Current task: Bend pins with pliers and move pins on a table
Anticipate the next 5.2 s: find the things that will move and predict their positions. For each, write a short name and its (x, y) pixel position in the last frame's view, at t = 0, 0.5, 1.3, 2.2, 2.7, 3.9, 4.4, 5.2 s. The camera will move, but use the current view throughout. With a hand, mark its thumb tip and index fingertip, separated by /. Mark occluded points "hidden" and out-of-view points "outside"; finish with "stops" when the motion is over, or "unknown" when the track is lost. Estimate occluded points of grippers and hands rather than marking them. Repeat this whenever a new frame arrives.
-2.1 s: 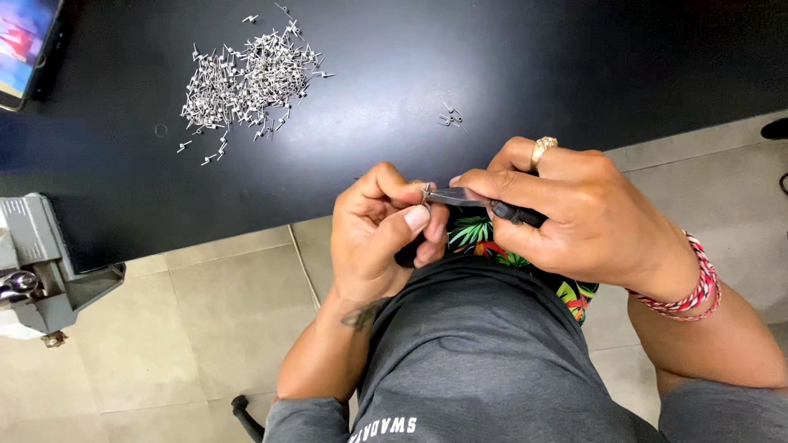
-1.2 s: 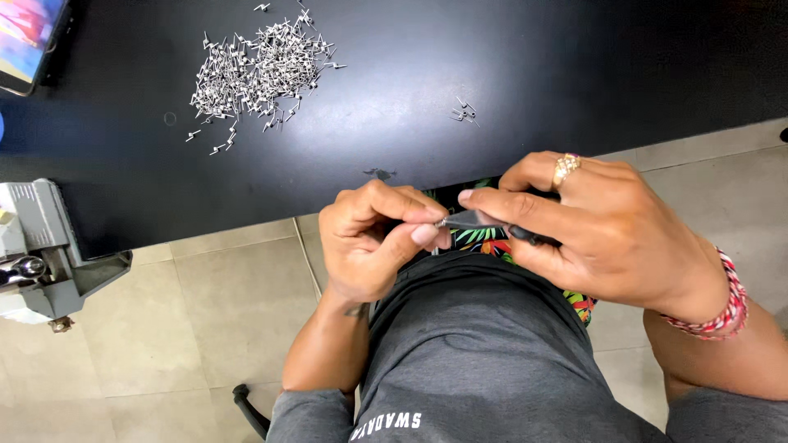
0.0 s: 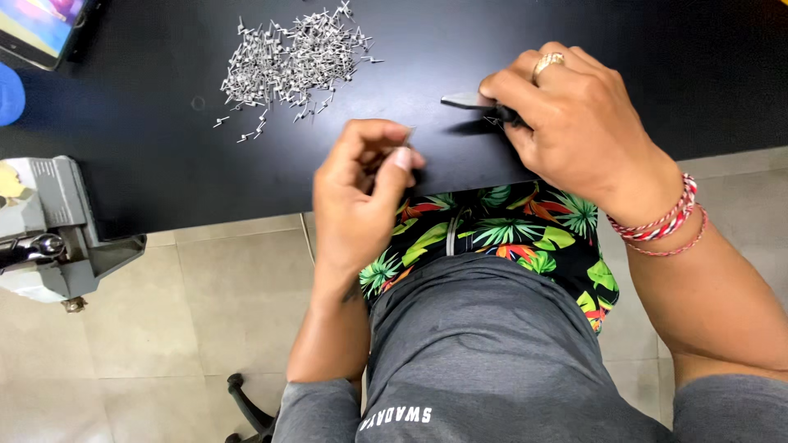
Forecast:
black-handled pliers: (495, 110) (585, 120) (549, 175) (546, 194) (549, 209) (573, 137) (579, 107) (553, 186)
black-handled pin vise: (372, 176) (451, 189) (455, 212) (458, 209) hidden (299, 140) (420, 172) (453, 222)
small metal pin: hidden (514, 159) (484, 151) (482, 173) (479, 196) hidden hidden hidden
small metal pin: hidden hidden hidden hidden hidden hidden (520, 124) (479, 161)
left hand: (402, 153)/(403, 141) (498, 169)/(500, 161) (473, 162)/(473, 158) (471, 168)/(475, 160) (471, 199)/(472, 191) (342, 95)/(318, 104) (449, 164)/(453, 139) (469, 173)/(470, 168)
right hand: (514, 116)/(494, 96) (526, 143)/(548, 130) (544, 168)/(519, 144) (552, 191)/(524, 176) (559, 197)/(527, 185) (576, 145)/(564, 130) (535, 124)/(550, 112) (551, 181)/(529, 155)

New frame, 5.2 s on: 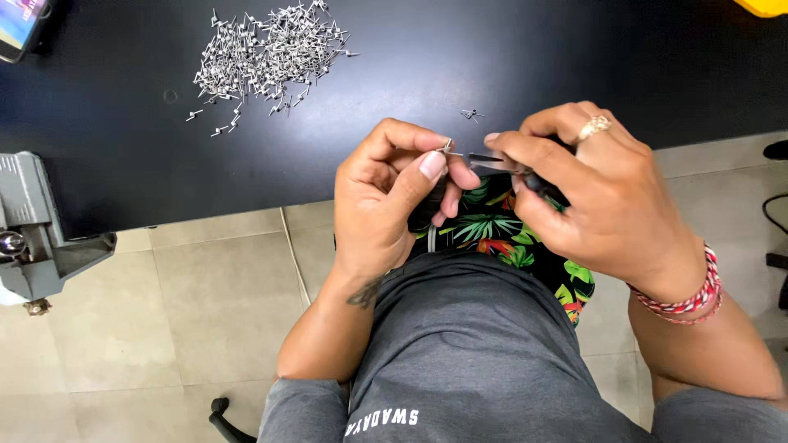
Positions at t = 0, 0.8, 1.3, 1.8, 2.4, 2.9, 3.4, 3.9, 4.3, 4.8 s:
black-handled pliers: (522, 174) (523, 187) (522, 197) (527, 203) (525, 223) (561, 215) (479, 125) (548, 159) (544, 167) (545, 171)
black-handled pin vise: (425, 209) (417, 190) (415, 198) (442, 228) hidden hidden (287, 158) (439, 202) (439, 205) (429, 214)
small metal pin: (448, 148) (453, 159) (451, 171) (459, 185) (459, 208) (409, 232) hidden hidden hidden hidden
small metal pin: hidden hidden hidden hidden hidden hidden hidden (483, 178) (482, 182) (450, 162)
left hand: (439, 159)/(440, 155) (453, 174)/(447, 149) (458, 190)/(440, 168) (452, 190)/(452, 188) (453, 213)/(453, 207) (399, 227)/(402, 216) (316, 131)/(314, 120) (476, 190)/(470, 159) (476, 193)/(462, 164) (442, 173)/(447, 166)
right hand: (520, 170)/(498, 144) (526, 195)/(496, 162) (523, 198)/(492, 176) (525, 199)/(500, 186) (512, 212)/(495, 192) (545, 209)/(541, 205) (494, 121)/(469, 119) (490, 177)/(516, 161) (487, 180)/(512, 165) (512, 183)/(495, 150)

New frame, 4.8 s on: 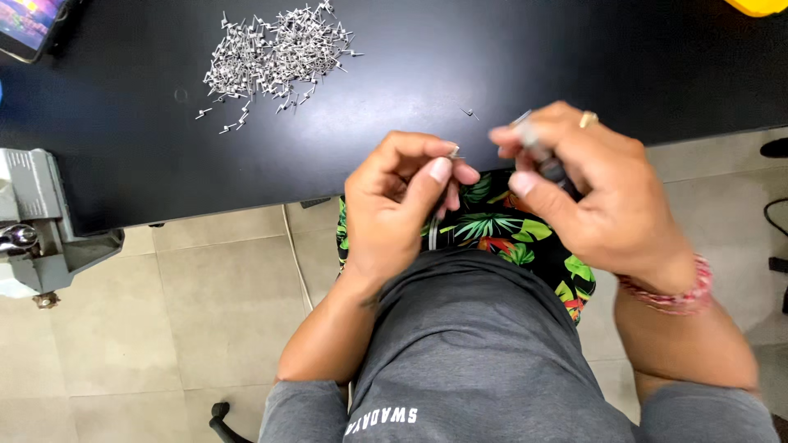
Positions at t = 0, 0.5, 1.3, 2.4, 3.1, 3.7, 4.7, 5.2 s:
black-handled pliers: (545, 160) (510, 176) (501, 207) (529, 198) (512, 214) (525, 211) (501, 234) (516, 231)
black-handled pin vise: (433, 203) (425, 210) (412, 221) hidden hidden (414, 230) (420, 247) (432, 243)
small metal pin: (454, 153) (443, 151) (437, 186) (442, 182) (450, 199) (422, 194) (438, 222) (445, 219)
left hand: (446, 163)/(451, 156) (432, 164)/(437, 158) (428, 178)/(431, 187) (445, 189)/(430, 149) (441, 202)/(442, 200) (412, 196)/(416, 192) (435, 210)/(438, 214) (436, 221)/(439, 216)
right hand: (514, 173)/(497, 141) (507, 169)/(479, 143) (502, 208)/(473, 186) (530, 197)/(495, 166) (512, 207)/(485, 185) (523, 203)/(493, 179) (511, 234)/(474, 210) (523, 225)/(486, 201)

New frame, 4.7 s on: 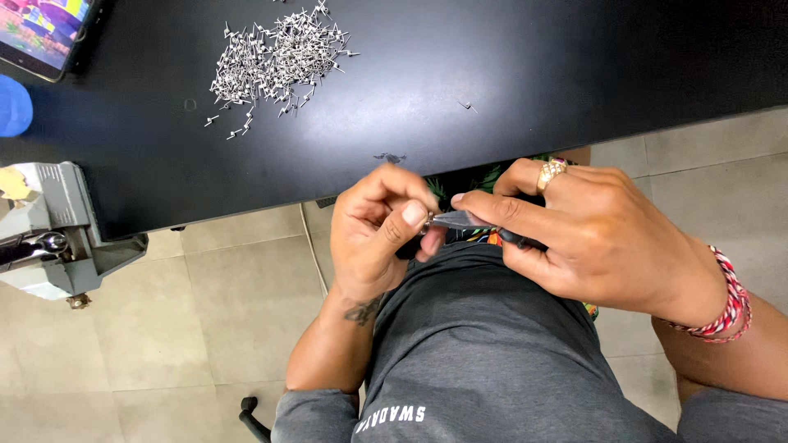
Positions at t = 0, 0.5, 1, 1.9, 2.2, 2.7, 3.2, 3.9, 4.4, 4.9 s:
black-handled pliers: (495, 228) (510, 224) (512, 218) (488, 109) (481, 105) (521, 148) (501, 173) (489, 168) (486, 170) (492, 182)
black-handled pin vise: (410, 244) (422, 239) (385, 229) (258, 140) (340, 157) (416, 194) (395, 202) (400, 207) (404, 213) (392, 193)
small metal pin: (468, 106) (468, 106) (468, 106) hidden hidden (465, 166) (408, 143) (417, 150) (420, 152) (424, 158)
left hand: (422, 206)/(429, 210) (425, 217)/(430, 211) (418, 225)/(413, 219) (287, 107)/(271, 130) (361, 144)/(364, 124) (453, 182)/(440, 160) (395, 158)/(405, 150) (403, 161)/(412, 156) (412, 172)/(427, 146) (427, 177)/(417, 153)
right hand: (506, 227)/(466, 205) (517, 218)/(478, 195) (509, 213)/(476, 185) (489, 119)/(478, 101) (468, 113)/(461, 101) (467, 166)/(494, 151) (496, 172)/(463, 144) (490, 160)/(452, 139) (486, 168)/(450, 150) (503, 186)/(465, 159)

